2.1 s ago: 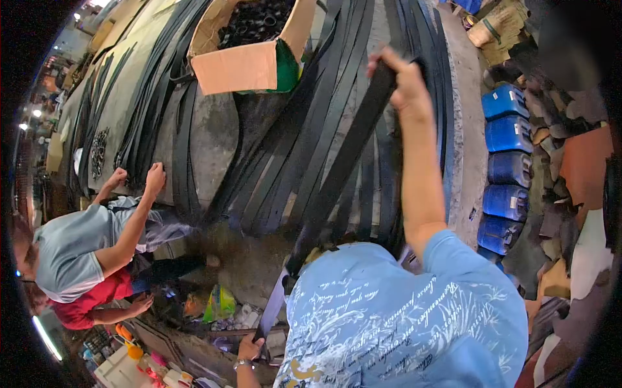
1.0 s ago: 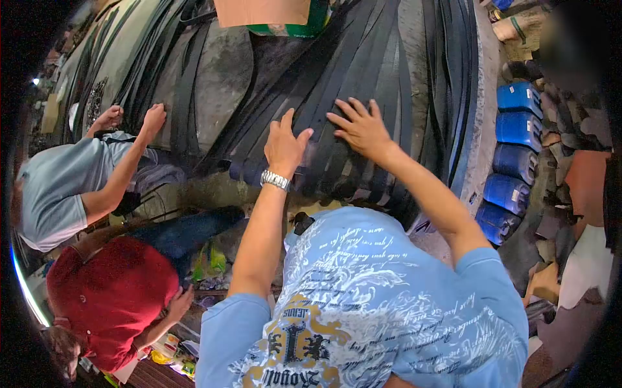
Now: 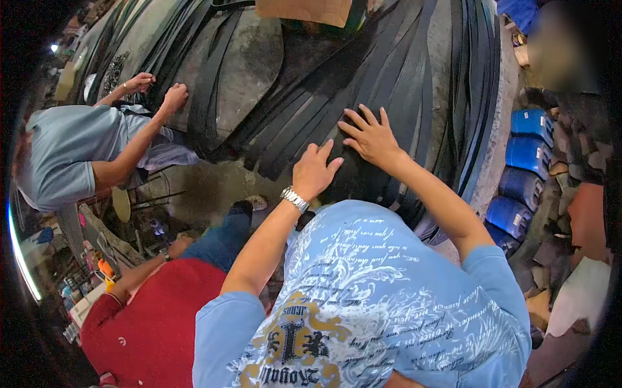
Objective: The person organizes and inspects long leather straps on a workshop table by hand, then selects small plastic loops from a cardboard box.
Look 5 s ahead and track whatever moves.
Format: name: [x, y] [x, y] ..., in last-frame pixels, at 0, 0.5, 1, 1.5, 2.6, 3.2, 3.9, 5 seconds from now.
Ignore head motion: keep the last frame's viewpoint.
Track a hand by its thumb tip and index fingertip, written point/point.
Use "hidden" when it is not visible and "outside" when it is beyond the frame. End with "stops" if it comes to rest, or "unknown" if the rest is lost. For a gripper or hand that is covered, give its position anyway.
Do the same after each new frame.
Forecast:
long black leather strap: [364, 82] [364, 82] [366, 72] [361, 81] [368, 84] [368, 84] [358, 85] [340, 112]
small black loop: hidden hidden hidden [337, 155] [349, 169] [353, 171] [337, 158] hidden
left hand: [336, 159]/[322, 139] [321, 153]/[310, 142] [352, 159]/[354, 139] [345, 163]/[344, 141] [349, 157]/[351, 164] [356, 174]/[360, 173] [341, 167]/[336, 150] [213, 281]/[211, 276]
right hand: [345, 141]/[341, 121] [356, 159]/[354, 133] [357, 138]/[359, 144] [366, 133]/[372, 140] [370, 125]/[374, 130] [363, 132]/[367, 136] [348, 143]/[348, 154] outside

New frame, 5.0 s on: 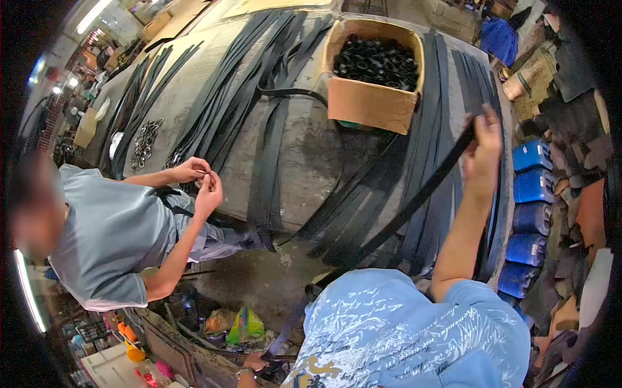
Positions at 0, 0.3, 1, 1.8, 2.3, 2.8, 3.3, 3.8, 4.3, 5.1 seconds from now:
long black leather strap: [403, 215] [322, 141] [285, 121] [273, 149] [273, 149] [273, 149] hidden hidden hidden hidden
long black leather strap: hidden hidden hidden hidden hidden [262, 146] [261, 135] [292, 145] [317, 149] [315, 153]
small black loop: hidden hidden hidden hidden hidden hidden hidden [400, 118] [362, 227] [353, 227]
left hand: [269, 362]/[265, 357] [274, 309]/[275, 301] [274, 203]/[267, 192] [335, 214]/[331, 209] [324, 211]/[313, 200] [339, 229]/[333, 218] [263, 205]/[252, 200] [304, 202]/[299, 205] [338, 204]/[334, 203] [336, 203]/[331, 200]
right hand: [478, 113]/[481, 102] outside [427, 250]/[438, 236] [441, 238]/[452, 224] [443, 232]/[451, 217] [385, 78]/[386, 70] [381, 75]/[394, 70] [386, 130]/[391, 111] [359, 233]/[359, 221] [347, 230]/[351, 221]

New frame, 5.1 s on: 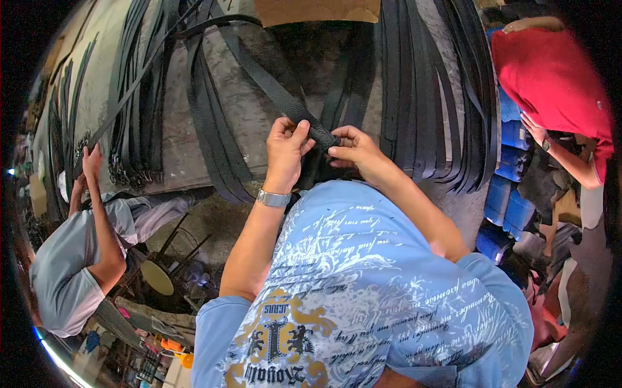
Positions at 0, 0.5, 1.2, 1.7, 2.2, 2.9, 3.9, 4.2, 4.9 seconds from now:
long black leather strap: [258, 73] [253, 74] [229, 67] [189, 107] [196, 104] stops
small black loop: [334, 143] [314, 137] [260, 123] [216, 144] [190, 160] stops
small black loop: hidden hidden hidden hidden hidden [329, 40] [304, 144] [300, 144] [282, 156]
left hand: [305, 122]/[297, 120] [297, 125]/[292, 127] [253, 121]/[253, 114] [183, 164]/[174, 162] [207, 176]/[196, 179] [251, 144]/[250, 138] [259, 134]/[255, 134] [254, 133]/[251, 133] [251, 144]/[248, 143]
right hand: [329, 150]/[330, 137] [309, 144]/[313, 133] [294, 173]/[289, 143] outside outside [339, 31]/[330, 22] [302, 146]/[298, 139] [300, 143]/[297, 139] [277, 157]/[278, 150]

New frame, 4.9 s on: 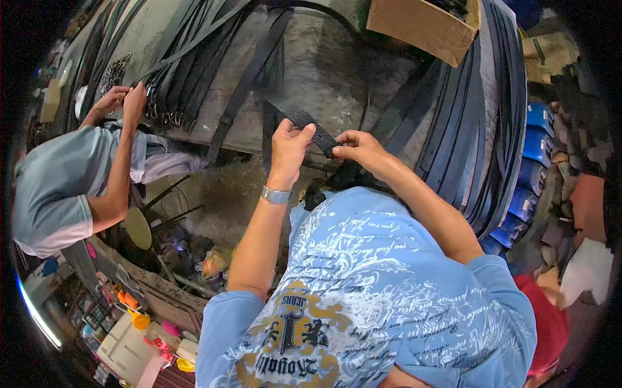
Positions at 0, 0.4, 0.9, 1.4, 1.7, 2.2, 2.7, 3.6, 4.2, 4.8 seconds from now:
long black leather strap: [269, 95] [268, 99] [253, 94] [244, 116] stops
long black leather strap: hidden hidden [271, 99] [271, 99] [273, 97] [276, 82] [318, 78] [289, 88] [284, 86] [284, 75]
small black loop: [334, 149] [320, 144] hidden hidden hidden hidden hidden hidden hidden hidden
small black loop: hidden hidden hidden hidden hidden [393, 130] [376, 141] [385, 150] hidden hidden
left hand: [314, 127]/[310, 125] [307, 128]/[306, 129] [252, 141]/[245, 135] [229, 154]/[217, 153] [278, 152]/[261, 144] [286, 130]/[279, 133] [352, 125]/[346, 131] [288, 141]/[282, 143] [286, 137]/[270, 125] [293, 120]/[292, 120]
right hand: [331, 149]/[331, 142] [328, 157]/[328, 156] [348, 130]/[340, 112] outside outside [401, 132]/[397, 114] [382, 145]/[378, 134] [387, 153]/[384, 140] [463, 49]/[458, 52] [441, 3]/outside

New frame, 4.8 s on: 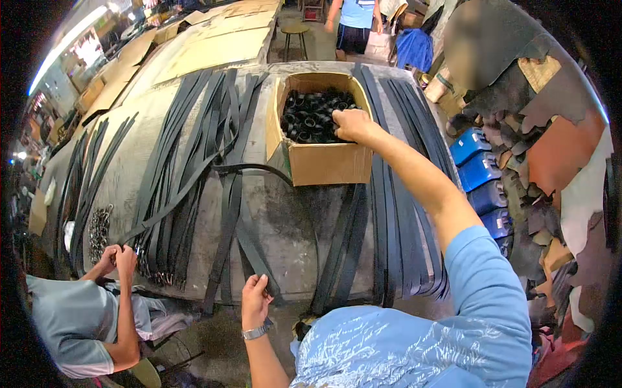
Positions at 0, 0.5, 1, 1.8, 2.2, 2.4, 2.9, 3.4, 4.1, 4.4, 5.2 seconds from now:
long black leather strap: [248, 238] [242, 233] [248, 241] [246, 248] [246, 252] [246, 252] [246, 253] [245, 252] [245, 247] [246, 247] [246, 253]
small black loop: hidden hidden [275, 285] [269, 300] [270, 302] [270, 302] [271, 304] [272, 298] [262, 277] [263, 276] hidden
left hand: [265, 276]/[264, 275] [269, 280]/[264, 274] [286, 287]/[274, 274] [265, 303]/[263, 297] [273, 302]/[269, 296] [273, 303]/[268, 298] [273, 304]/[265, 300] [273, 298]/[272, 295] [265, 278]/[253, 269] [266, 280]/[257, 270] [261, 321]/[259, 316]
right hand: [343, 130]/[342, 123] [328, 179]/[330, 173] [273, 273]/[284, 283] [260, 269]/[265, 270] [259, 276]/[263, 275] [259, 275]/[263, 274] [260, 278]/[265, 276] [261, 279]/[266, 278] [278, 293]/[284, 292] [277, 294]/[283, 290] [252, 263]/[257, 263]

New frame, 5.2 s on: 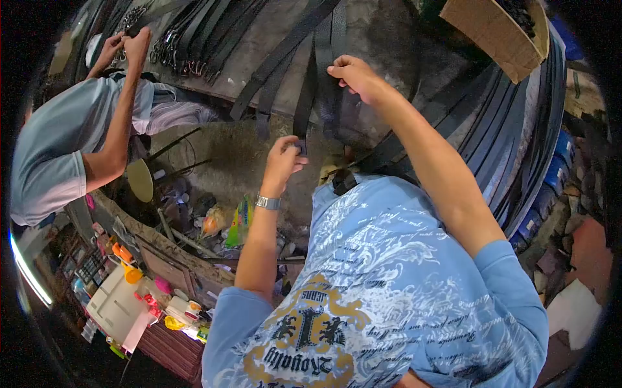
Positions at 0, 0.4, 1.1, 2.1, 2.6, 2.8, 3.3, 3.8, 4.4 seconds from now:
long black leather strap: [327, 53] [332, 55] [344, 40] stops
long black leather strap: [307, 92] [312, 98] [335, 53] [323, 53] stops
small black loop: hidden hidden hidden hidden [532, 35] [524, 53] hidden hidden hidden
left hand: [300, 145]/[299, 138] [302, 156]/[304, 151] [370, 126]/[364, 88] [320, 115]/[315, 103] [412, 84]/[411, 67] [439, 91]/[440, 72] [399, 90]/[398, 81] [471, 20]/[467, 11] [464, 51]/[462, 46]
right hand: [326, 69]/[332, 73] [340, 74]/[346, 81] [366, 111]/[360, 99] [507, 7]/[514, 8] [539, 43]/[527, 29] [530, 64]/[519, 50] unknown

